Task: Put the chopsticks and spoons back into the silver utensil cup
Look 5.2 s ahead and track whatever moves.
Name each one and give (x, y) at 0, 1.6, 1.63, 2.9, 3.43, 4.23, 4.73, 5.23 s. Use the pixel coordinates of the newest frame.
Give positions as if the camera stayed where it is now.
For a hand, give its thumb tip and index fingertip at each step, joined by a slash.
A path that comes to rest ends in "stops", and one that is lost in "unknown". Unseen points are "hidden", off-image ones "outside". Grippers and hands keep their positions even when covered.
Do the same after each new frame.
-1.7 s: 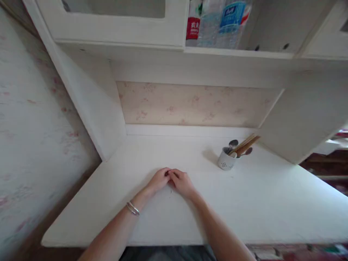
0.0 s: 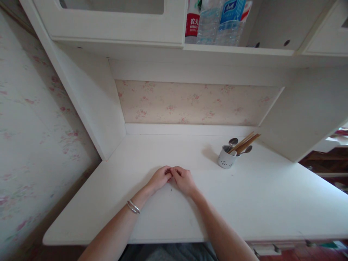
silver perforated utensil cup: (227, 157) (172, 176) (171, 178) (170, 182) (173, 177) (170, 182) (173, 178) (169, 184)
bunch of chopsticks and spoons: (242, 144) (162, 152) (160, 154) (150, 163) (149, 164) (148, 165) (148, 163) (142, 164)
right hand: (173, 168)/(171, 172) (176, 173)/(171, 170) (175, 174)/(169, 172) (175, 169)/(161, 178) (179, 166)/(162, 181) (175, 168)/(160, 184) (179, 166)/(163, 180) (175, 169)/(159, 186)

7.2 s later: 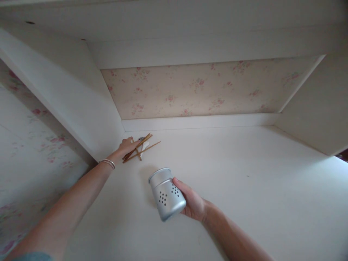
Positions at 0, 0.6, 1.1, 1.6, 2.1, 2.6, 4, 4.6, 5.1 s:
silver perforated utensil cup: (167, 194) (166, 196) (168, 192) (168, 193) (167, 192) (168, 193) (158, 132) (159, 134) (159, 134)
bunch of chopsticks and spoons: (139, 147) (140, 148) (141, 149) (142, 149) (143, 149) (145, 147) (140, 140) (138, 148) (138, 148)
right hand: (173, 178)/(162, 188) (173, 178)/(162, 189) (174, 176)/(162, 185) (174, 176)/(161, 186) (173, 177)/(161, 186) (173, 178)/(161, 187) (157, 140)/(167, 130) (177, 166)/(175, 168) (177, 183)/(171, 182)

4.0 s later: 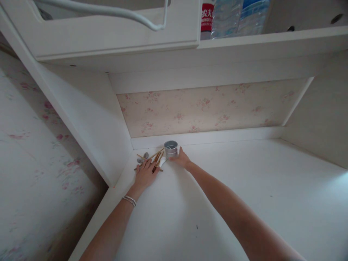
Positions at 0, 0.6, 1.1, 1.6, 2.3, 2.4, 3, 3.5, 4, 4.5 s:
bunch of chopsticks and spoons: (152, 159) (153, 169) stops
left hand: (159, 168)/(156, 163) (189, 187)/(188, 180) (204, 202)/(205, 200) stops
right hand: (169, 158)/(178, 147) (198, 189)/(195, 190) (199, 209)/(191, 207) stops

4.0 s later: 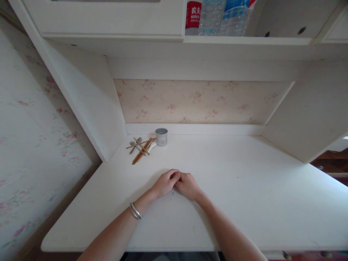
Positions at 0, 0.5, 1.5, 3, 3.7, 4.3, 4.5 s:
silver perforated utensil cup: (162, 137) (162, 137) (162, 137) (162, 137) (162, 137) (167, 140) (172, 153)
bunch of chopsticks and spoons: (142, 149) (142, 149) (142, 149) (144, 148) (142, 166) stops
wooden chopstick: hidden hidden hidden hidden (139, 174) (131, 171) (132, 175)
left hand: (180, 174)/(182, 175) (180, 174)/(182, 175) (180, 174)/(183, 175) (154, 147)/(150, 141) (153, 172)/(151, 162) (144, 168)/(145, 165) (146, 169)/(147, 167)
right hand: (176, 180)/(170, 179) (176, 181)/(171, 179) (176, 181)/(171, 179) (174, 179)/(170, 181) (165, 152)/(166, 144) (170, 141)/(169, 141) (178, 154)/(177, 153)

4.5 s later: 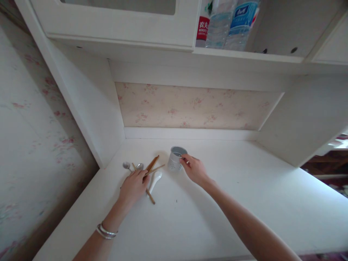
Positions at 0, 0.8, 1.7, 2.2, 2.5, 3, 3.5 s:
silver perforated utensil cup: (176, 159) (184, 173) stops
wooden chopstick: (153, 170) (156, 159) (182, 148) (182, 151) (183, 150) (183, 153) (182, 154)
wooden chopstick: (145, 185) (172, 183) stops
left hand: (148, 175)/(149, 173) (149, 165)/(151, 163) (183, 151)/(181, 150) (184, 154)/(183, 151) (185, 152)/(184, 152) (185, 156)/(183, 155) (184, 159)/(184, 157)
right hand: (181, 160)/(180, 158) (197, 177)/(195, 170) (199, 174)/(196, 170) (198, 174)/(194, 171) (198, 175)/(194, 171) (198, 175)/(194, 173) (196, 175)/(191, 176)

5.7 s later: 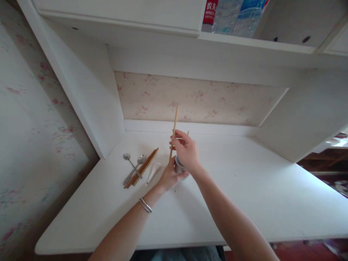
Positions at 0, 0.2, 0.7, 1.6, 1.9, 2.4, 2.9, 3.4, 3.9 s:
wooden chopstick: (174, 133) (200, 135) (192, 146) (189, 147) (187, 147) (195, 149) stops
left hand: (188, 172)/(183, 159) (190, 173)/(182, 157) (191, 174)/(183, 158) (190, 174)/(182, 157) (189, 174)/(182, 157) (187, 175)/(182, 160) (162, 161)/(162, 161) (149, 160)/(146, 163) (150, 159)/(146, 162)
right hand: (173, 138)/(172, 132) (199, 133)/(197, 133) (192, 144)/(188, 147) (188, 148)/(185, 152) (185, 150)/(183, 155) (189, 152)/(186, 149) (194, 160)/(192, 152) (183, 172)/(192, 153) (183, 174)/(191, 154)

